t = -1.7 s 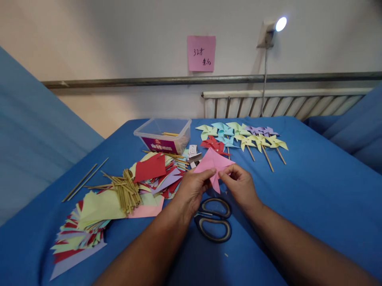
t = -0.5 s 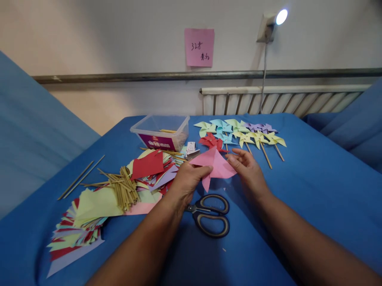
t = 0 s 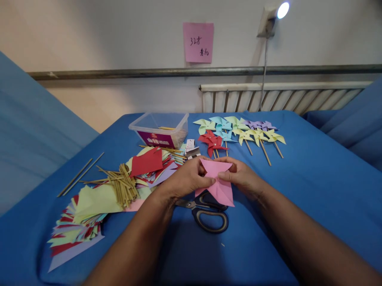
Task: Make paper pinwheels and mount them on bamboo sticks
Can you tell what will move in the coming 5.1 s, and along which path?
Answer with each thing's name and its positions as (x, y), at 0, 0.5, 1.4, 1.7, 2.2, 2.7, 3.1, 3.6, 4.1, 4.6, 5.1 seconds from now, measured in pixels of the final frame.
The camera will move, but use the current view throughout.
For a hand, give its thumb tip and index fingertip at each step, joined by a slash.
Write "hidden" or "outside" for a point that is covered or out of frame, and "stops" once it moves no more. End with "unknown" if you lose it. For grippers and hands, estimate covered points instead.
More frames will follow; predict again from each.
pink paper pinwheel: (216, 180) (217, 173) (210, 158) (209, 159) (213, 161) stops
left hand: (216, 182)/(217, 170) (216, 175)/(213, 162) (209, 162)/(208, 157) (209, 162)/(208, 156) (216, 166)/(212, 163) stops
right hand: (217, 174)/(213, 162) (215, 172)/(217, 162) (222, 167)/(227, 150) (213, 173)/(212, 170) (222, 164)/(222, 168) (222, 165)/(222, 169) stops

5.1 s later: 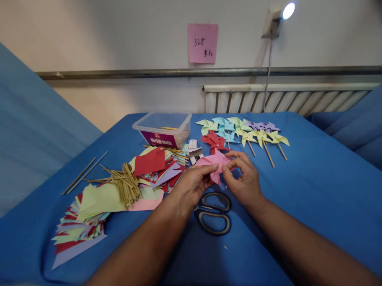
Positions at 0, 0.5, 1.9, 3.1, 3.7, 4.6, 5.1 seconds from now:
right hand: (226, 168)/(226, 172) (225, 168)/(225, 173) (218, 168)/(222, 162) (215, 175)/(214, 172) (224, 165)/(224, 170) (224, 166)/(224, 170) (222, 165)/(225, 161)

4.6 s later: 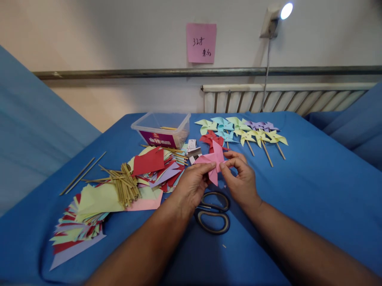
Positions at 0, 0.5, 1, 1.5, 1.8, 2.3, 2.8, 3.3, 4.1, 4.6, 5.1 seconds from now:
pink paper pinwheel: (215, 161) (216, 162) (218, 166) (219, 165) (183, 142) (175, 142) (176, 143) (178, 143) (185, 144) (189, 145) (190, 145)
left hand: (219, 165)/(214, 163) (217, 165)/(212, 166) (220, 169)/(215, 171) (219, 169)/(214, 169) (185, 147)/(178, 147) (177, 145)/(171, 144) (178, 146)/(173, 146) (179, 146)/(175, 146) (187, 148)/(182, 148) (192, 149)/(186, 150) (192, 150)/(186, 151)
right hand: (222, 165)/(222, 169) (220, 165)/(224, 160) (217, 169)/(223, 161) (219, 165)/(224, 158) (227, 159)/(228, 158) (199, 162)/(197, 162) (199, 161)/(195, 160) (203, 158)/(202, 158) (208, 181)/(207, 180) (212, 179)/(210, 181) (211, 175)/(210, 177)

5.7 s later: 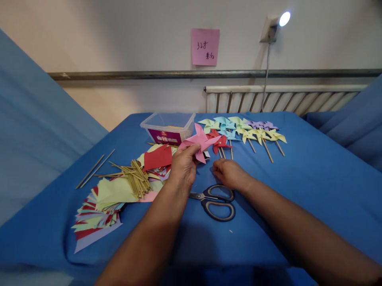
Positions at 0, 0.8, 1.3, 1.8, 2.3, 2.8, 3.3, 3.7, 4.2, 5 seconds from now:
pink paper pinwheel: (201, 141) (211, 146) (221, 151) (222, 150) (227, 151) (225, 153) (224, 153) (231, 146) (219, 148) (212, 149)
left hand: (202, 145)/(198, 144) (211, 149)/(207, 149) (223, 157)/(217, 158) (224, 158)/(220, 160) (224, 158)/(224, 156) (226, 156)/(217, 161) (226, 156)/(216, 162) (221, 157)/(216, 150) (226, 158)/(226, 152) (215, 150)/(214, 153)
right hand: (217, 173)/(215, 174) (222, 160)/(221, 162) (225, 156)/(224, 160) (226, 156)/(224, 160) (225, 155)/(228, 147) (224, 155)/(225, 157) (223, 154)/(225, 159) (231, 150)/(230, 152) (226, 154)/(222, 154) (212, 170)/(211, 155)

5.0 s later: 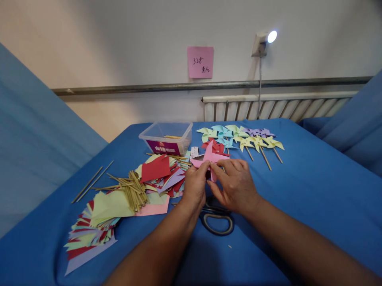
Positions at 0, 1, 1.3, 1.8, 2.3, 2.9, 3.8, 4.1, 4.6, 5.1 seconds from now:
pink paper pinwheel: (210, 160) (221, 168) (220, 168) (185, 148) (167, 145) (147, 145) (155, 146) (173, 147) (189, 151) (209, 159)
bamboo stick: hidden hidden hidden hidden hidden hidden hidden (209, 167) (200, 185) (206, 188)
left hand: (213, 161)/(212, 163) (225, 171)/(222, 171) (223, 170)/(222, 170) (187, 151)/(184, 153) (170, 147)/(166, 151) (153, 147)/(148, 153) (159, 147)/(155, 151) (177, 150)/(173, 153) (193, 154)/(188, 159) (210, 159)/(203, 166)
right hand: (210, 182)/(209, 166) (221, 166)/(224, 168) (221, 167)/(222, 168) (223, 165)/(224, 166) (215, 175)/(217, 174) (213, 182)/(211, 181) (198, 174)/(194, 173) (224, 167)/(225, 170) (204, 189)/(208, 191) (208, 191)/(208, 200)

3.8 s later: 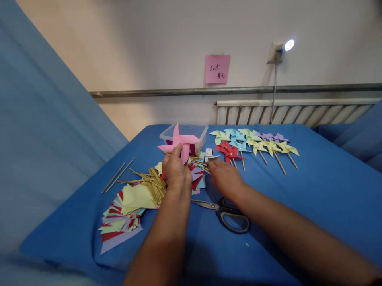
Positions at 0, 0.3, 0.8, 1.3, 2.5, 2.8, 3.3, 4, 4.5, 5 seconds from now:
pink paper pinwheel: (179, 143) (195, 145) (210, 149) (227, 157) (226, 157) (231, 159) (233, 160) (235, 160) stops
bamboo stick: hidden (226, 165) (218, 182) (223, 185) (248, 185) (246, 184) (237, 184) (233, 184) stops
left hand: (183, 145)/(179, 148) (199, 147)/(194, 151) (213, 152)/(207, 157) (229, 158)/(222, 164) (228, 162)/(224, 164) (234, 164)/(227, 162) (235, 165)/(228, 164) (234, 166)/(230, 166) stops
right hand: (215, 171)/(210, 171) (242, 167)/(241, 169) (223, 185)/(226, 188) (225, 188)/(225, 196) (241, 165)/(237, 171) (238, 166)/(237, 172) (236, 168)/(235, 174) stops

